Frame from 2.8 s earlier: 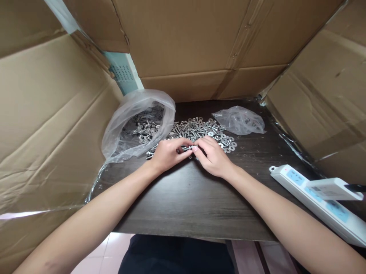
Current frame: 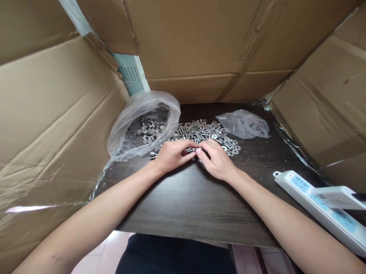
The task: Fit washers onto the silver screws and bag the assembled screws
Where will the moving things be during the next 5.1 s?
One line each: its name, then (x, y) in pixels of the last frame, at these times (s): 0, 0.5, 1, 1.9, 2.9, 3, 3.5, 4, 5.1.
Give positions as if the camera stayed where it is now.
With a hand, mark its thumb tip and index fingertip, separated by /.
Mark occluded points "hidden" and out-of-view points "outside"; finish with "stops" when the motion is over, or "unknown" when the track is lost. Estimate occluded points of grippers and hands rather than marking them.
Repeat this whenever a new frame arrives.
silver screw: (191, 150) (191, 150) (191, 149) (192, 149) (191, 149) (192, 150) (192, 150) (192, 149) (201, 147)
right hand: (196, 149)/(196, 154) (197, 150)/(197, 155) (197, 150)/(197, 155) (199, 148)/(199, 154) (197, 149)/(198, 156) (197, 149)/(197, 156) (197, 149)/(197, 155) (197, 150)/(199, 156) (204, 145)/(203, 152)

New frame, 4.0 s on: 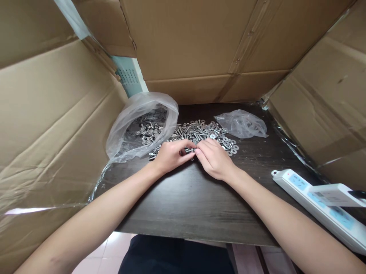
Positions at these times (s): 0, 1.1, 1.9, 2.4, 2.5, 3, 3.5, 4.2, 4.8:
silver screw: (190, 150) (199, 148) (197, 149) stops
right hand: (195, 150)/(197, 156) (202, 146)/(201, 152) (198, 150)/(198, 153) stops

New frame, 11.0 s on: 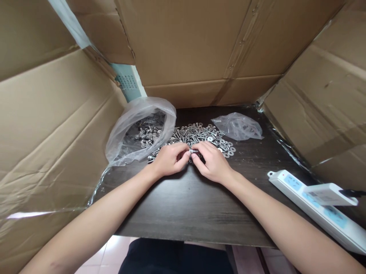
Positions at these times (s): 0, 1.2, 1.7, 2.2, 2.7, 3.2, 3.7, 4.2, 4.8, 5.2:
silver screw: (192, 151) (193, 152) (193, 152) (193, 151) (193, 153) (192, 153) (170, 132) (146, 126) hidden hidden
small silver washer: (190, 151) (192, 152) (191, 152) (191, 151) (192, 153) (191, 153) (168, 132) (145, 127) hidden hidden
left hand: (189, 154)/(187, 157) (190, 154)/(189, 157) (190, 154)/(189, 157) (190, 154)/(189, 157) (190, 156)/(188, 158) (190, 156)/(188, 159) (167, 132)/(164, 140) (149, 129)/(149, 122) (165, 154)/(164, 145) (150, 165)/(158, 147)

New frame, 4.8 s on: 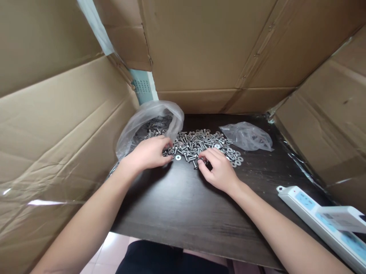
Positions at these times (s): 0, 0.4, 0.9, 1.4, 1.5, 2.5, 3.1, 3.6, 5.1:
silver screw: (194, 164) (194, 164) (194, 164) hidden hidden (191, 170) (193, 175) stops
left hand: (172, 157)/(172, 148) (156, 167)/(165, 149) (175, 162)/(181, 151) (189, 164)/(190, 159) (186, 161)/(187, 159) (176, 157)/(176, 155) (186, 153)/(181, 157) (186, 153)/(185, 155) (180, 141)/(181, 143)
right hand: (201, 160)/(199, 162) (200, 161)/(198, 162) (199, 161)/(197, 163) (194, 168)/(194, 167) (196, 167)/(195, 167) (197, 166)/(194, 167) (197, 166)/(191, 169) (199, 166)/(191, 163) (198, 162)/(200, 157)

